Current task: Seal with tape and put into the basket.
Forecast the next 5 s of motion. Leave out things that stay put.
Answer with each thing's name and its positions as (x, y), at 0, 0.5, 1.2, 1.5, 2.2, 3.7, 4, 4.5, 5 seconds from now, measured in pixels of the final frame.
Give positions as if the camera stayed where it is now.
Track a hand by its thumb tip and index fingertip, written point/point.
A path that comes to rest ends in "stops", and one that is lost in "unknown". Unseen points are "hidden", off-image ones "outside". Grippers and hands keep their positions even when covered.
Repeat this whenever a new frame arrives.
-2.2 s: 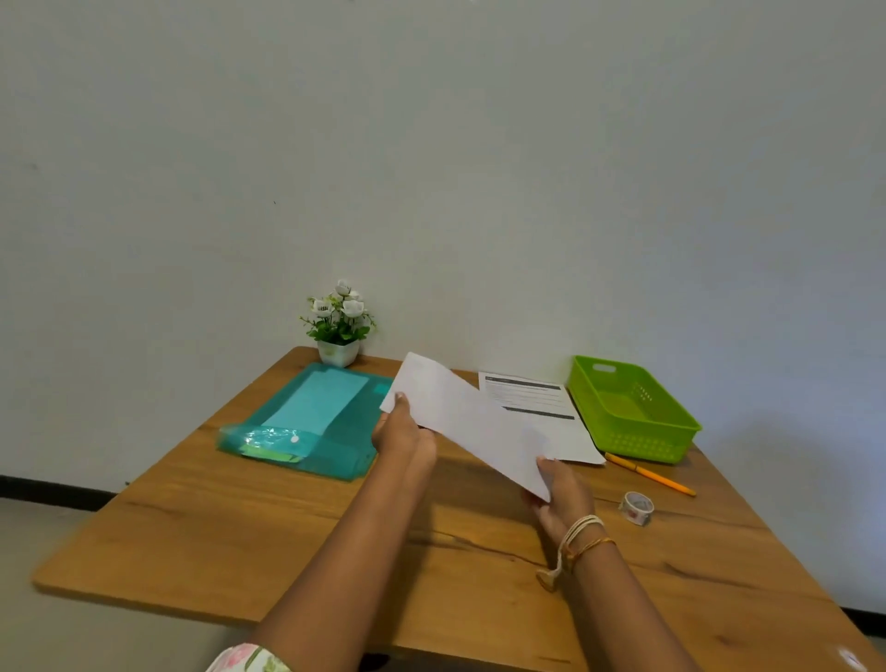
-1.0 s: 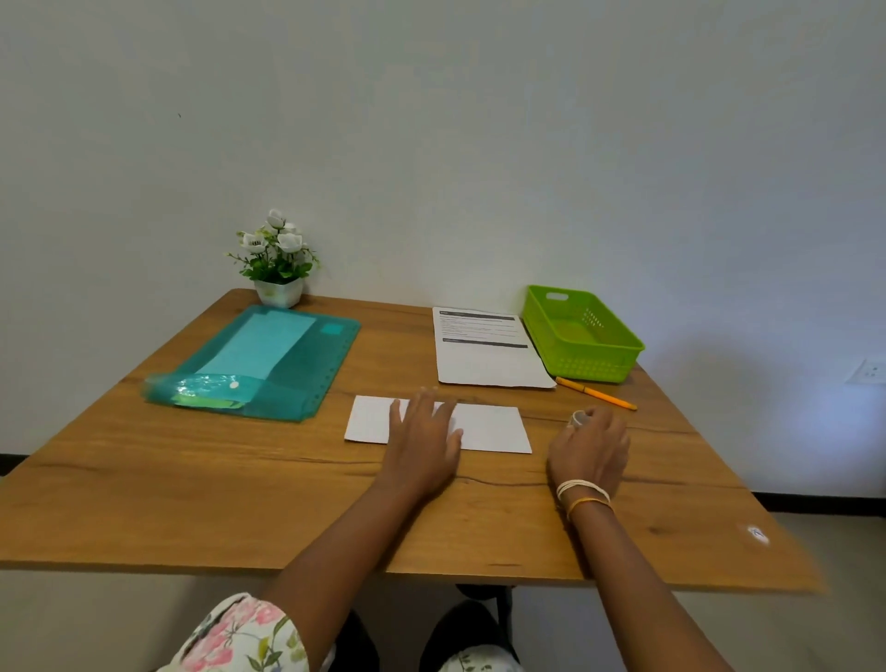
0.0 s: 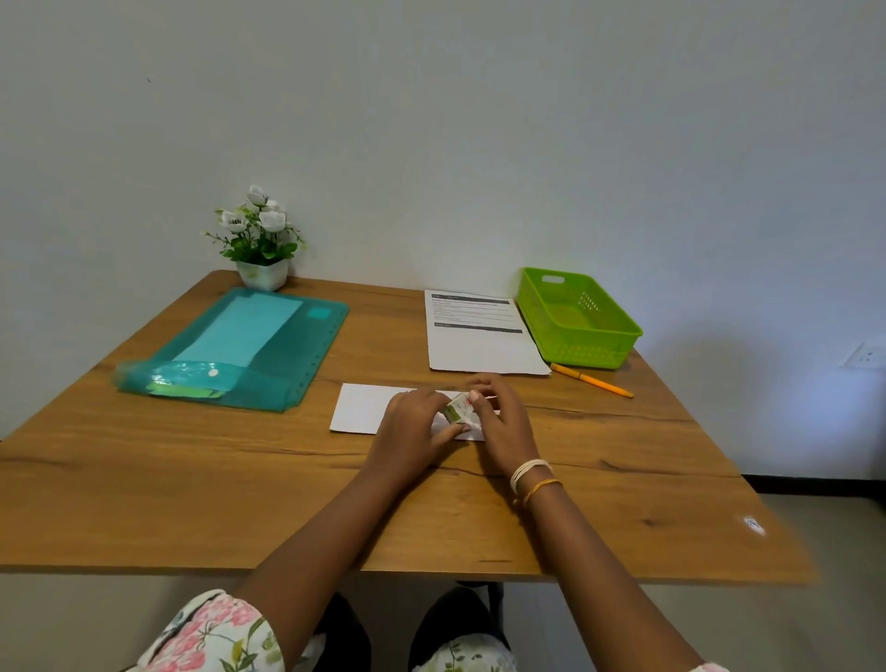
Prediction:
small tape roll: (460, 410) (449, 406) (439, 393) (419, 366) (405, 368) stops
piece of patterned tape: hidden hidden (497, 389) (495, 388) (491, 384) (511, 402) (502, 404) stops
left hand: (466, 420)/(451, 401) (455, 412)/(445, 403) (447, 405)/(438, 388) (426, 379)/(417, 361) (460, 409)/(456, 398) (500, 400)/(495, 393) (496, 407)/(488, 385) (495, 405)/(498, 397) (494, 409)/(503, 397)
right hand: (472, 394)/(465, 388) (456, 410)/(461, 389) (504, 393)/(505, 389) (501, 394)/(503, 388) (495, 400)/(498, 387) (521, 394)/(515, 390) (508, 393)/(504, 393) stops

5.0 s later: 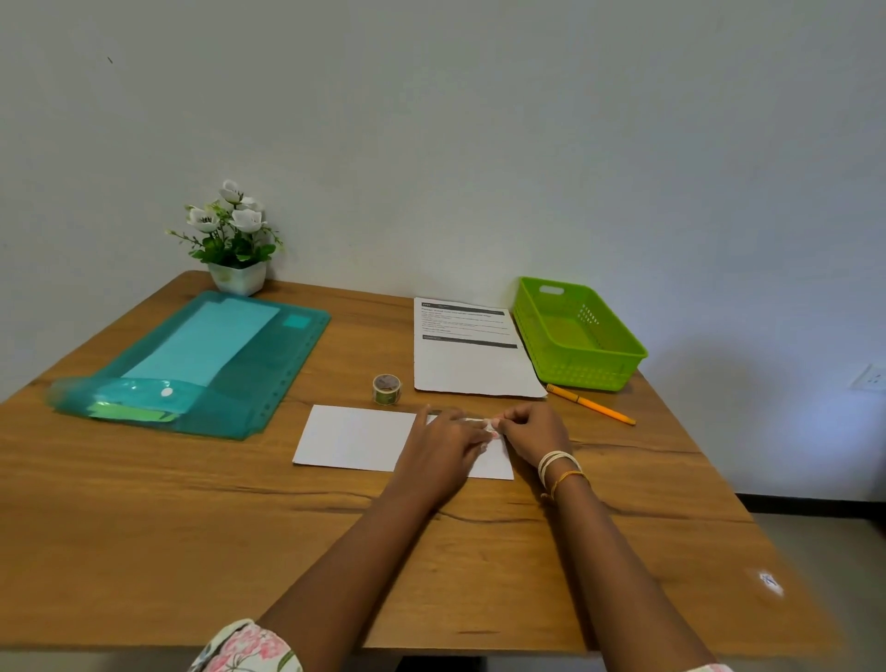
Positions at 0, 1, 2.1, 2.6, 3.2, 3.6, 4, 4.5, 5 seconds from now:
white envelope: (400, 442) (400, 442) (400, 442) (400, 442) (427, 495) (449, 459) (514, 364) (575, 316) (577, 322)
piece of patterned tape: (491, 427) (491, 429) (490, 431) (490, 431) (466, 424) (438, 362) (481, 293) (557, 267) hidden
left hand: (483, 439)/(493, 424) (480, 435)/(484, 412) (479, 439)/(481, 407) (477, 436)/(479, 408) (462, 466)/(423, 420) (457, 403)/(415, 399) (511, 390)/(480, 410) (569, 362)/(559, 353) (578, 344)/(566, 328)
right hand: (496, 420)/(491, 424) (498, 440)/(493, 430) (487, 445)/(501, 423) (494, 452)/(493, 434) (495, 434)/(481, 418) (512, 416)/(508, 422) (525, 398)/(523, 383) (579, 351)/(576, 342) (592, 333)/(607, 331)

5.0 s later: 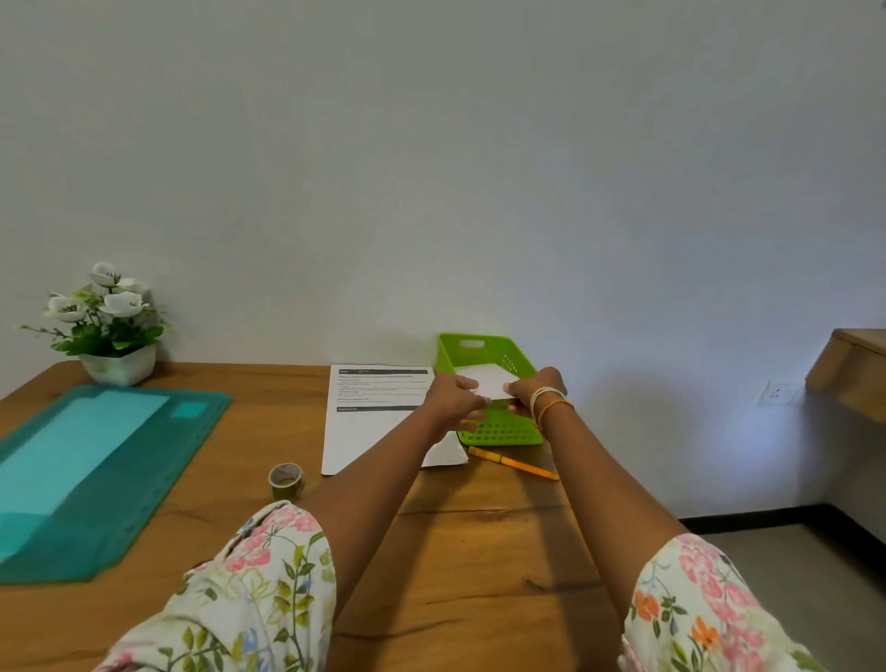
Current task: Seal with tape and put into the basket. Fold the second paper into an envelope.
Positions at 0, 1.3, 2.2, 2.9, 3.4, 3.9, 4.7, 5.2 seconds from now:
white envelope: (487, 381) (496, 397) stops
printed paper sheet: (383, 413) (383, 413) (343, 443) (330, 568) (360, 572) (355, 568) (361, 573) (348, 580)
left hand: (488, 405)/(477, 389) (305, 480)/(277, 440) (245, 489)/(249, 483) (233, 530)/(229, 483) (246, 551)/(251, 505) (236, 537)/(239, 497) (276, 557)/(291, 530) (252, 549)/(268, 519)
right hand: (503, 391)/(519, 387) (320, 477)/(340, 447) (421, 494)/(408, 491) (469, 534)/(442, 547) (281, 554)/(306, 515) (348, 543)/(370, 507) (322, 552)/(330, 523) (248, 651)/(271, 594)

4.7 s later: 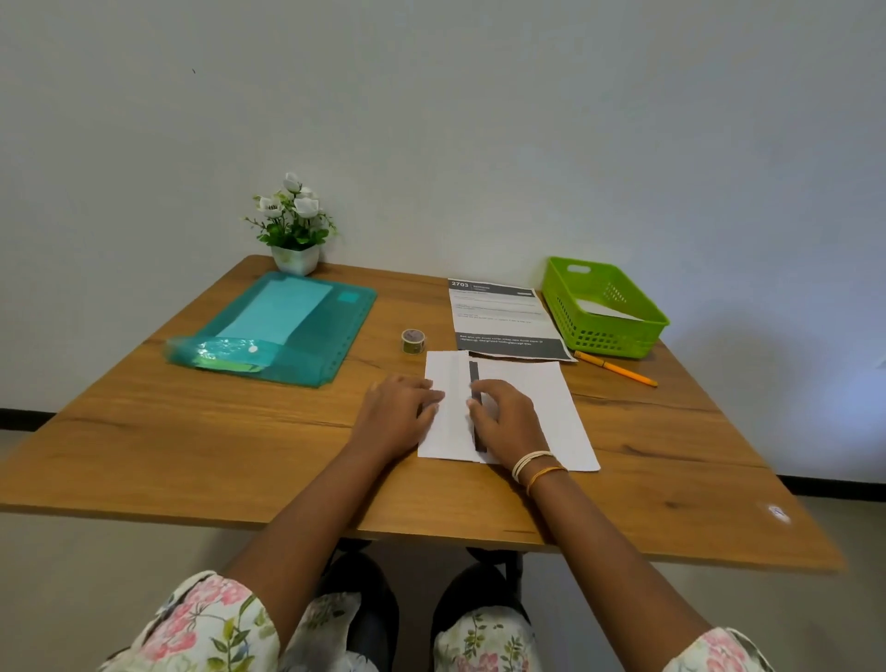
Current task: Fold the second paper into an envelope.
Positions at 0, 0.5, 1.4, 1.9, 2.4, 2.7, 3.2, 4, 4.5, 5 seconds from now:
printed paper sheet: (507, 409) (501, 407) (496, 411) (486, 418) (491, 416) (493, 414) (484, 407) (481, 420) (476, 414) (473, 411)
left hand: (435, 397)/(442, 384) (419, 388)/(425, 373) (414, 378)/(414, 357) (449, 409)/(456, 389) (445, 411)/(451, 392) (441, 407)/(440, 383) (441, 385)/(447, 361) (466, 417)/(476, 390) (458, 416)/(461, 384) (445, 410)/(438, 377)
right hand: (470, 397)/(473, 382) (427, 444)/(435, 418) (448, 420)/(450, 404) (479, 385)/(488, 382) (479, 411)/(490, 411) (467, 414)/(486, 395) (466, 392)/(461, 405) (501, 404)/(480, 385) (474, 407)/(475, 381) (491, 416)/(497, 386)

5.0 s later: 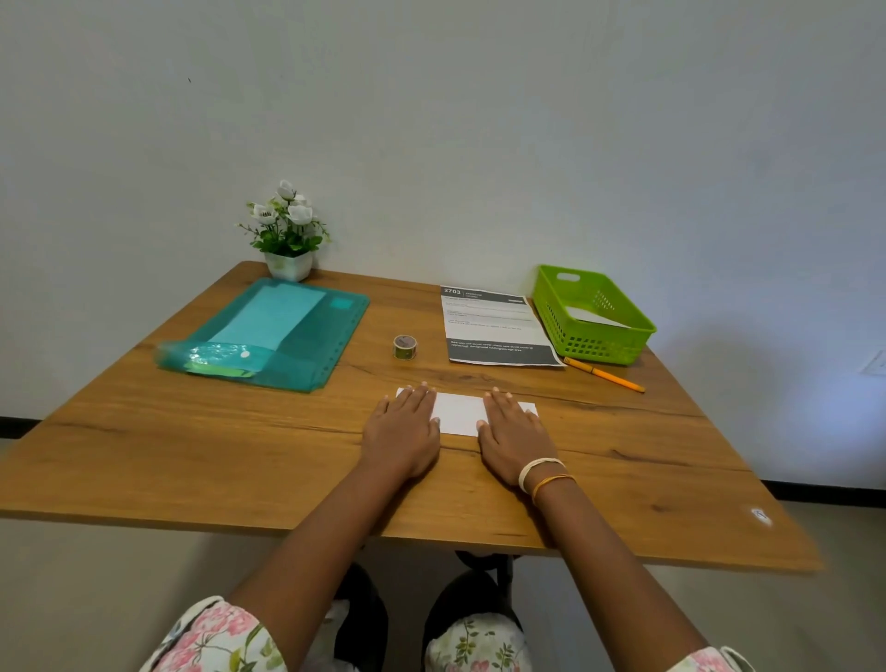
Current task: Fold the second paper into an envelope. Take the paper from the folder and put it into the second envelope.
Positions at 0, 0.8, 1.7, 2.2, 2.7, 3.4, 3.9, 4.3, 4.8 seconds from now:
printed paper sheet: (464, 414) (467, 416) (505, 395) stops
teal plastic folder: (274, 333) (274, 333) (274, 333) (260, 329) (314, 347) (325, 345) (340, 351) (350, 350) (349, 351)
left hand: (436, 413)/(430, 381) (433, 411)/(423, 378) (336, 400)/(344, 389) (273, 388)/(291, 386) (276, 389)/(293, 381) (287, 369)/(301, 361) (288, 406)/(300, 371) (282, 382)/(290, 375) (287, 378)/(296, 373)
right hand: (482, 419)/(488, 390) (471, 420)/(482, 388) (410, 410)/(407, 387) (286, 375)/(292, 364) (395, 381)/(394, 367) (356, 392)/(353, 385) (364, 408)/(368, 410) (359, 389)/(361, 386) (320, 388)/(338, 392)

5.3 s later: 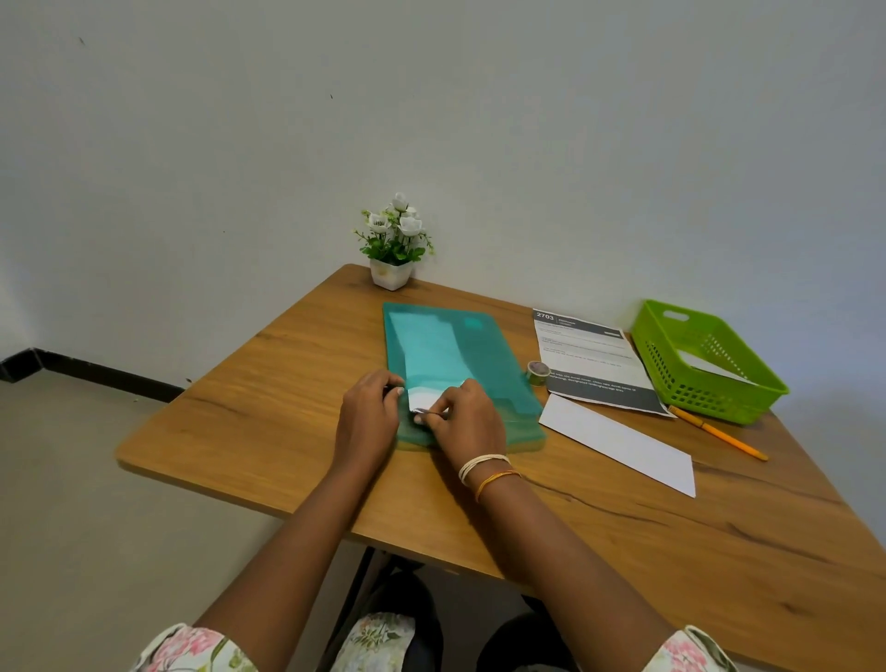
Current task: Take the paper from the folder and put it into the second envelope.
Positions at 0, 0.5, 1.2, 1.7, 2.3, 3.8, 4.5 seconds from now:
teal plastic folder: (453, 367) (449, 361) (446, 365) (435, 358) (373, 346) stops
white envelope with yellow strip: (432, 363) (431, 367) (546, 313) (542, 335) (517, 386) (537, 387) (555, 382)
left hand: (393, 390)/(400, 387) (384, 393)/(393, 393) (408, 383)/(393, 375) (438, 408)/(426, 388) (411, 396)/(360, 375) (484, 391)/(485, 373) (498, 364)/(522, 387)
right hand: (422, 410)/(434, 415) (470, 372)/(469, 371) (640, 278)/(639, 270) (569, 337)/(575, 296) (495, 441)/(481, 424) (534, 445)/(524, 419) (516, 444)/(508, 426)

